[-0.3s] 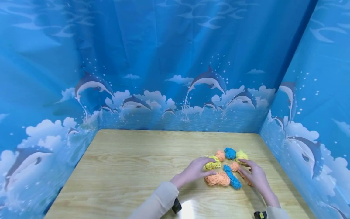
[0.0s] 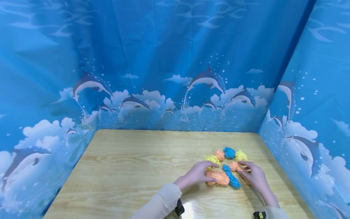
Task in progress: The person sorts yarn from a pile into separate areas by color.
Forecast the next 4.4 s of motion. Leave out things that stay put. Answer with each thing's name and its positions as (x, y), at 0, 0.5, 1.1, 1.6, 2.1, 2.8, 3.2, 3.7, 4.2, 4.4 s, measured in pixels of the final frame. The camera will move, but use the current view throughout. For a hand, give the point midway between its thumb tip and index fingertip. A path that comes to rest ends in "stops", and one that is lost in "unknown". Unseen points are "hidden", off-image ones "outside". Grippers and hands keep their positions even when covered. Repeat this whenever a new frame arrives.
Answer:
thick orange yarn skein: (218, 178) (218, 178) (216, 176) (208, 166) (198, 158) (175, 148) (165, 144) (155, 142) (141, 144) (138, 146)
left hand: (218, 174) (217, 179) (214, 177) (206, 167) (196, 160) (175, 150) (165, 146) (154, 143) (141, 145) (137, 147)

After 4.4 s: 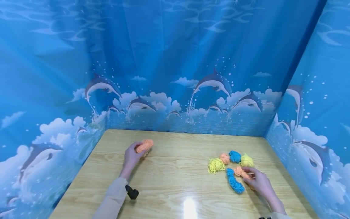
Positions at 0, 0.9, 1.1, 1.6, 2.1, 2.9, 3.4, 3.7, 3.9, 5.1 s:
thin orange yarn skein: (245, 175) (246, 174) (246, 172) (243, 164) (237, 159) (221, 151) (214, 149) (210, 149) (203, 148) (176, 148)
left hand: (143, 147) (141, 150) (141, 150) (140, 152) stops
right hand: (243, 174) (244, 172) (244, 170) (241, 163) (234, 156) (219, 149) (211, 147) (207, 147) (201, 146) (173, 145)

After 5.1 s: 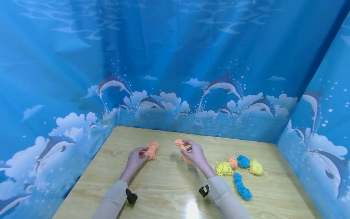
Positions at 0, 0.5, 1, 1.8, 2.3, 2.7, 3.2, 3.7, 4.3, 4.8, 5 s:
thin orange yarn skein: (183, 149) (175, 149) (170, 151) (163, 152) stops
right hand: (181, 145) (173, 144) (168, 146) (163, 147) (167, 145) (176, 143) (189, 142) (202, 142) (220, 145) (229, 151) (230, 154)

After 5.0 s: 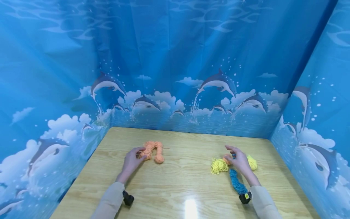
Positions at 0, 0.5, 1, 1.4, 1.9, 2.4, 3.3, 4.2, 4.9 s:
small orange yarn ball: (227, 159) (227, 159) (228, 159) (228, 156) (225, 150) (222, 148) (209, 146) (197, 146) (189, 145)
right hand: (225, 151) (226, 156) (227, 158) (227, 155) (225, 149) (221, 147) (208, 146) (196, 145) (187, 144)

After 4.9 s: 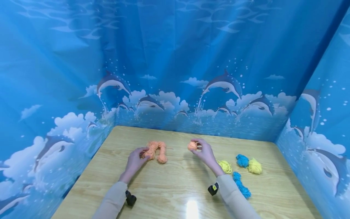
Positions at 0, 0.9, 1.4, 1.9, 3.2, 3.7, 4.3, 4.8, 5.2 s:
small orange yarn ball: (192, 146) (181, 147) (174, 151) (171, 152) stops
left hand: (149, 153) (149, 153) (149, 153) (149, 153) (156, 151) (166, 152) (181, 152) (195, 153) (206, 157)
right hand: (191, 145) (179, 146) (171, 150) (168, 151) (185, 149) (199, 149) (222, 150) (241, 152) (250, 155)

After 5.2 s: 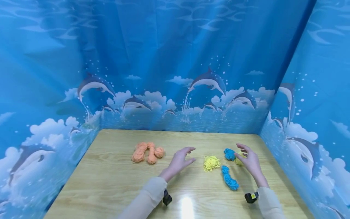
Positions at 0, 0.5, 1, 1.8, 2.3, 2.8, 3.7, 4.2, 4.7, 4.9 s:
loose yellow yarn bundle: (211, 163) (211, 163) (211, 163) (212, 161) (207, 157) (200, 153) (188, 153) stops
yellow yarn ball: (240, 160) (240, 160) (240, 160) (241, 159) (241, 159) (241, 159) (241, 159) (242, 159) (243, 154) (241, 151)
left hand: (195, 154) (205, 155) (213, 161) (212, 160) (207, 157) (199, 153) (187, 152) stops
right hand: (236, 149) (239, 153) (240, 156) (240, 157) (240, 157) (240, 157) (239, 159) (240, 160) (242, 154) (240, 151)

